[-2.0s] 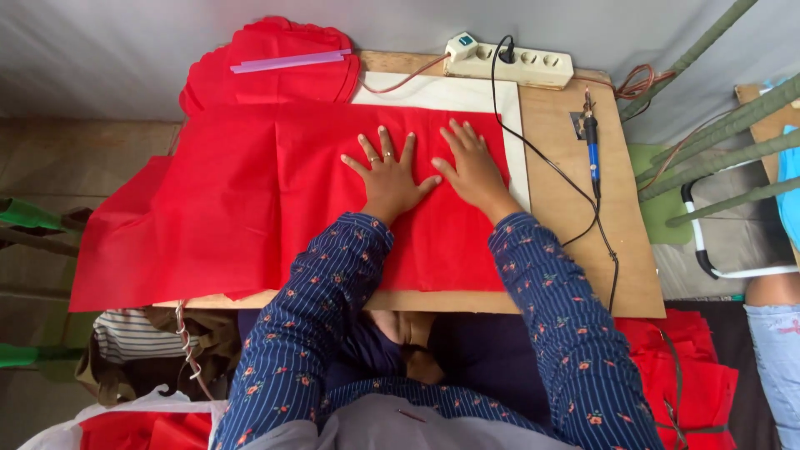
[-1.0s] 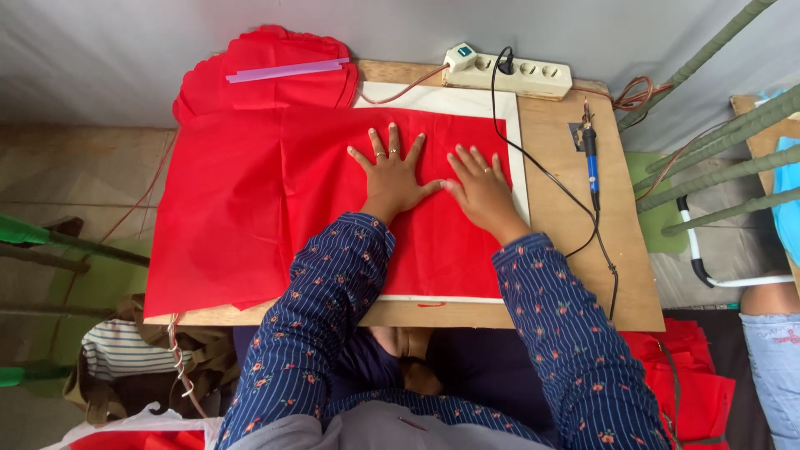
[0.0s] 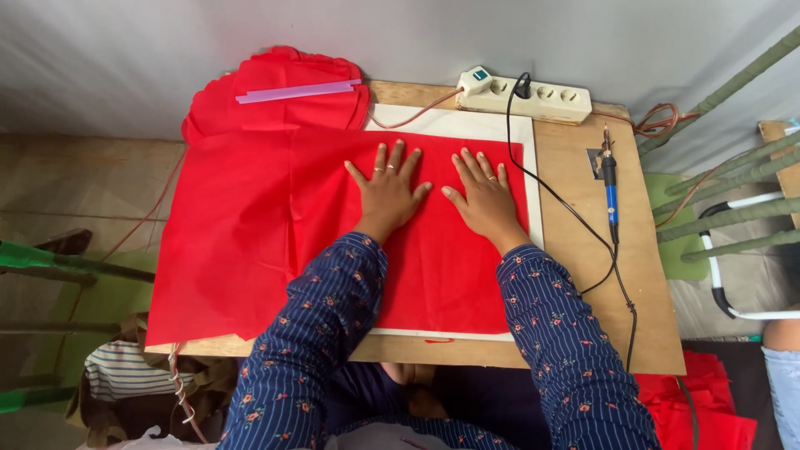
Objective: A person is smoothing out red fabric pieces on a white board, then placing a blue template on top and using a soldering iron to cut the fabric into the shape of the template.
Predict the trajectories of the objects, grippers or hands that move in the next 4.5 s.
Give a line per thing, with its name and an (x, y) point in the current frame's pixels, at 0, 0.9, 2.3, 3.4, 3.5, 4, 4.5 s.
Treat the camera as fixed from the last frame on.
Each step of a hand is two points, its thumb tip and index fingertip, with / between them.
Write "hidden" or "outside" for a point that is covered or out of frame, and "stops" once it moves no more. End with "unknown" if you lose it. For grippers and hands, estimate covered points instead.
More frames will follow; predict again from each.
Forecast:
left hand: (426, 183)/(418, 151) (417, 186)/(418, 156) (446, 207)/(430, 164) (427, 192)/(419, 155) (424, 189)/(415, 155) (426, 195)/(430, 180) (433, 204)/(421, 161)
right hand: (443, 190)/(455, 157) (469, 198)/(477, 169) (441, 284)/(463, 245) (449, 287)/(467, 248) (449, 287)/(467, 249) (449, 288)/(467, 249) (456, 285)/(478, 246)

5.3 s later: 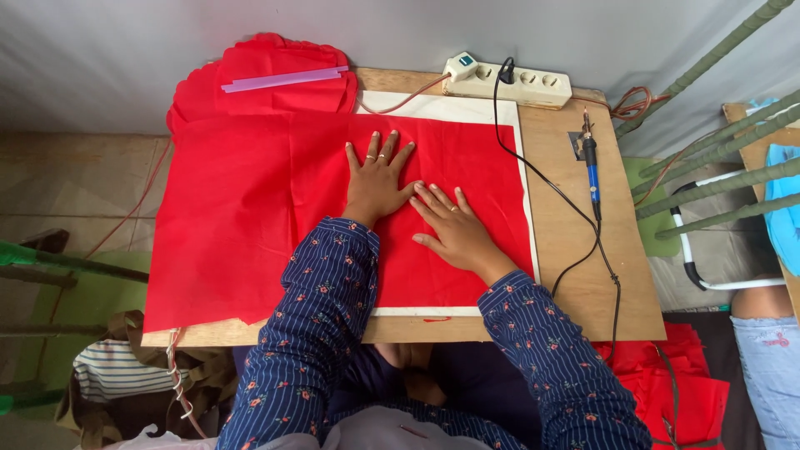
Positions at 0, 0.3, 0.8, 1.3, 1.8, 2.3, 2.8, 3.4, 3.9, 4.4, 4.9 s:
blue-handled soldering iron: (590, 160) (590, 160) (590, 160) (590, 160) (591, 160) (620, 141) (610, 137) (585, 143) (588, 146) (587, 153) (611, 179)
left hand: (422, 183)/(413, 145) (420, 183)/(412, 144) (405, 173)/(392, 136) (404, 170)/(391, 134) unknown
right hand: (412, 239)/(409, 200) (433, 219)/(433, 183) (461, 202)/(473, 171) (466, 201)/(474, 172) (593, 189)/(613, 177) (614, 171)/(607, 165) (602, 192)/(596, 155) (567, 208)/(565, 164) (561, 223)/(566, 171) (554, 228)/(561, 176) (606, 207)/(587, 186)

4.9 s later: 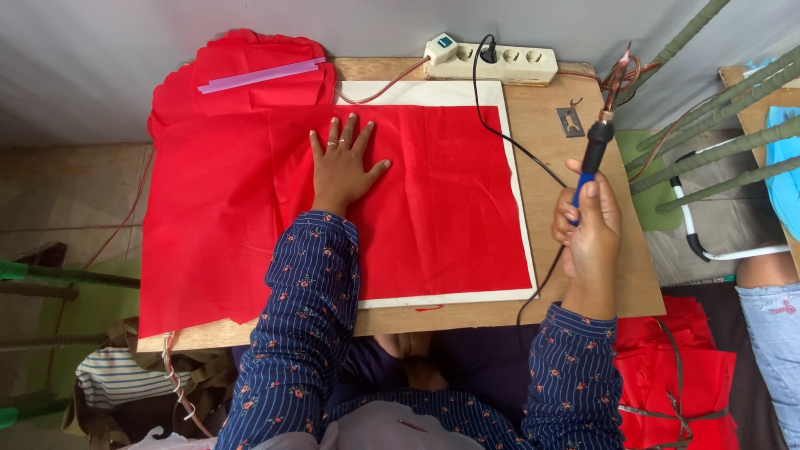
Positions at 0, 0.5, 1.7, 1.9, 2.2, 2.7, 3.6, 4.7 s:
blue-handled soldering iron: (594, 153) (587, 205) (608, 221) (594, 231) (605, 256) (605, 288) (605, 295) (607, 296)
right hand: (593, 182)/(573, 163) (592, 225)/(589, 211) (615, 253)/(591, 248) (618, 249)/(625, 248) (636, 268)/(620, 252) (630, 295)/(627, 289) (629, 299)/(624, 298) (631, 301)/(624, 297)

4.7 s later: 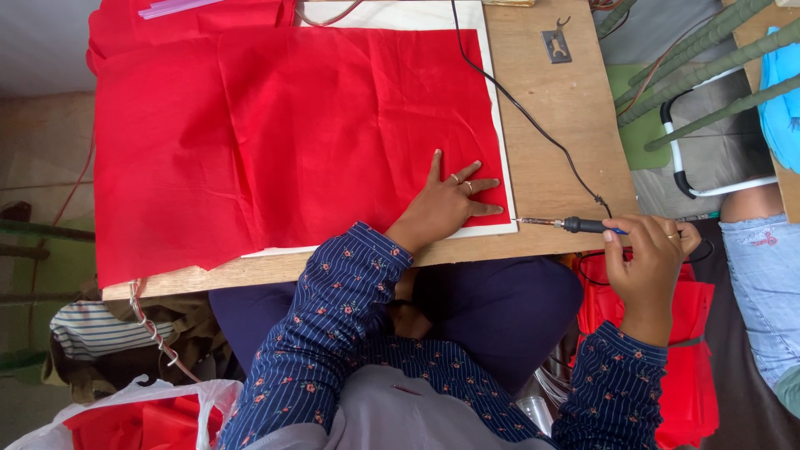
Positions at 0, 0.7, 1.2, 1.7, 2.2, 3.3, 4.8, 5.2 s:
blue-handled soldering iron: (588, 226) (580, 225) (589, 229) (617, 230) (632, 213) (580, 225) (579, 225) (580, 215)
left hand: (474, 210)/(499, 210) (474, 210)/(499, 210) (477, 210)/(499, 212) (480, 220)/(508, 216) (478, 224)/(508, 218) (479, 214)/(489, 188) (484, 217)/(498, 194) (485, 216)/(499, 194)
right hand: (612, 230)/(605, 227) (604, 229)/(598, 228) (610, 235)/(607, 230) (637, 239)/(636, 231) (648, 228)/(648, 219) (595, 233)/(597, 224) (594, 227)/(598, 222) (593, 215)/(595, 213)

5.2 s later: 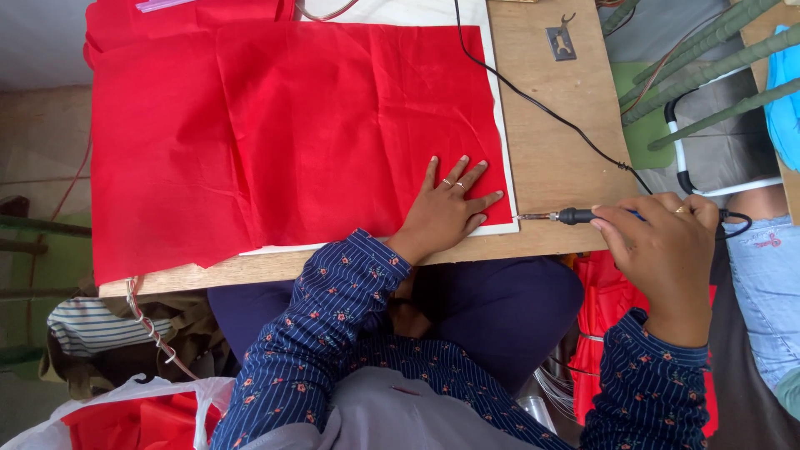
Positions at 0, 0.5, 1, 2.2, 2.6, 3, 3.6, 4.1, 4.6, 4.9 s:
blue-handled soldering iron: (582, 216) (581, 213) (583, 212) (581, 213) (582, 212) (583, 215) (581, 217) (584, 220) (578, 216) (593, 196)
left hand: (487, 217)/(500, 194) (487, 217)/(501, 193) (488, 217)/(501, 194) (489, 217)/(501, 194) (489, 218)/(501, 194) (488, 217)/(500, 193) (488, 217)/(490, 175) (487, 217)/(489, 176) (483, 202)/(495, 171) (572, 370)/(582, 339)
right hand: (596, 217)/(599, 215) (592, 210)/(593, 212) (596, 210)/(597, 211) (595, 210)/(594, 212) (596, 209)/(597, 212) (597, 213)/(597, 213) (595, 218)/(596, 211) (597, 222)/(598, 214) (593, 220)/(595, 213) (606, 203)/(609, 193)

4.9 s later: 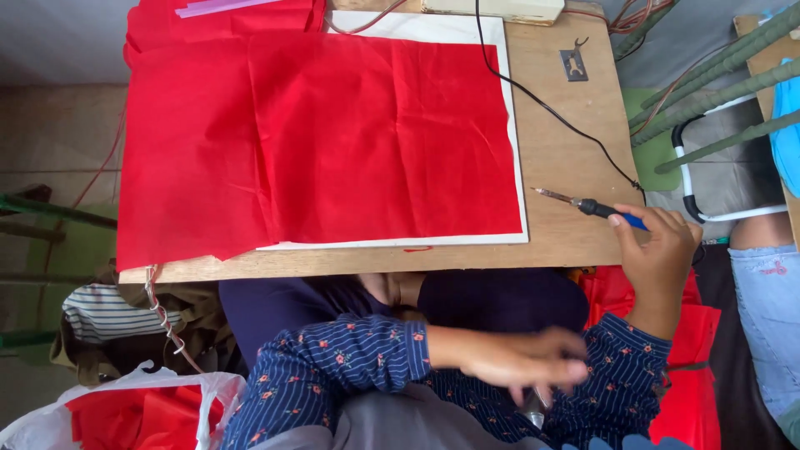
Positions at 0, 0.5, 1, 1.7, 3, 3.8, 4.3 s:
blue-handled soldering iron: (602, 211) (598, 199) (595, 114) (589, 90) stops
stack of blue petal templates: (650, 444) (653, 389) (512, 324) (397, 271) (400, 157) (384, 166) (392, 178)
left hand: (579, 375)/(589, 349) (578, 427)/(604, 407) (387, 307)/(404, 270) (341, 271)/(352, 245) (344, 166)/(347, 153) (327, 156)/(330, 143) (342, 168)/(341, 149)
right hand: (615, 219)/(618, 209) (607, 207)/(609, 193) (604, 145)/(602, 130) (585, 130)/(580, 121) (460, 216)/(475, 197) (439, 161)/(452, 128) (423, 138)/(422, 87)

